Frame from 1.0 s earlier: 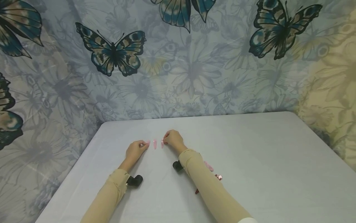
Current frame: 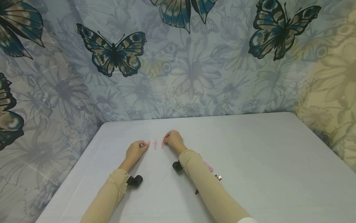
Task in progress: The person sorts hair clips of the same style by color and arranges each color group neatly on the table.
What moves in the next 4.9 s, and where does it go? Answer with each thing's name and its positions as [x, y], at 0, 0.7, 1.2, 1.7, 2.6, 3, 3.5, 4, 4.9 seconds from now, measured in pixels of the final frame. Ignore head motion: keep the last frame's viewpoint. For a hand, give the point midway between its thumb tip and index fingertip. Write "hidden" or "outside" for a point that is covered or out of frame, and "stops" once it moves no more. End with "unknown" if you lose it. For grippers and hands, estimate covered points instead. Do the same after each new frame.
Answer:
right hand: [169, 142] [171, 128] [171, 126] [178, 128] [199, 146] [203, 155] [207, 165] [206, 170] [207, 173]

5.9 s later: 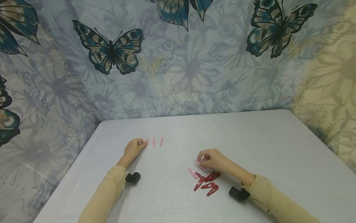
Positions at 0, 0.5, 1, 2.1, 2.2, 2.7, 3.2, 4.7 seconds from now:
pink snap hair clip: [201, 166] [200, 163] [198, 157] [181, 146] [179, 144] [175, 142] [170, 143] [168, 141]
right hand: [204, 164] [202, 159] [202, 153] [185, 141] [184, 141] [179, 139] [175, 140] [174, 140]

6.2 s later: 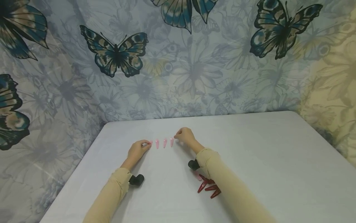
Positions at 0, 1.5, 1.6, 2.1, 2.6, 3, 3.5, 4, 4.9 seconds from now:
right hand: [179, 137] [208, 150] [211, 152] [213, 163] [214, 165] [214, 164] [214, 166] [216, 167] [217, 163]

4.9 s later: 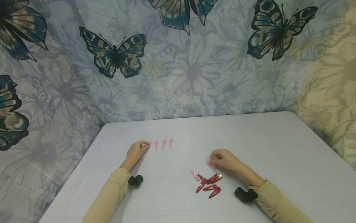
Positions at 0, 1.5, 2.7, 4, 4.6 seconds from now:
pink snap hair clip: [211, 164] [209, 162] [196, 151] [181, 141] [178, 141]
right hand: [215, 163] [215, 161] [202, 148] [187, 139] [183, 139]

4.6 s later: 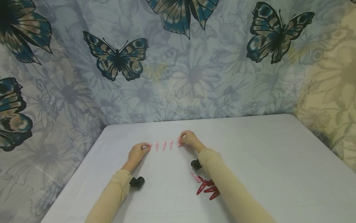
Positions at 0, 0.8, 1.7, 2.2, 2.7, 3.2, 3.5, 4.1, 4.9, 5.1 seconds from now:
right hand: [184, 141] [185, 142] [185, 142] [185, 143] [186, 142] [185, 142] [185, 142] [190, 145] [198, 166] [199, 173]

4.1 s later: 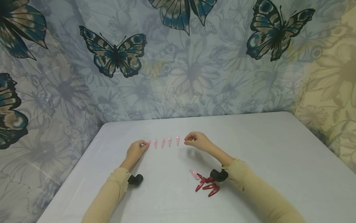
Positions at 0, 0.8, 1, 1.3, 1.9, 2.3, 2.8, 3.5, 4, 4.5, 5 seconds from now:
pink snap hair clip: [195, 174] [195, 174] [195, 174] [195, 174] [195, 175] [195, 175] [195, 176] [194, 173] [195, 170] [198, 167] [198, 164]
right hand: [189, 143] [197, 164] [198, 171] [198, 176] [198, 175] [199, 177] [197, 177] [199, 176] [199, 173] [201, 166] [201, 160]

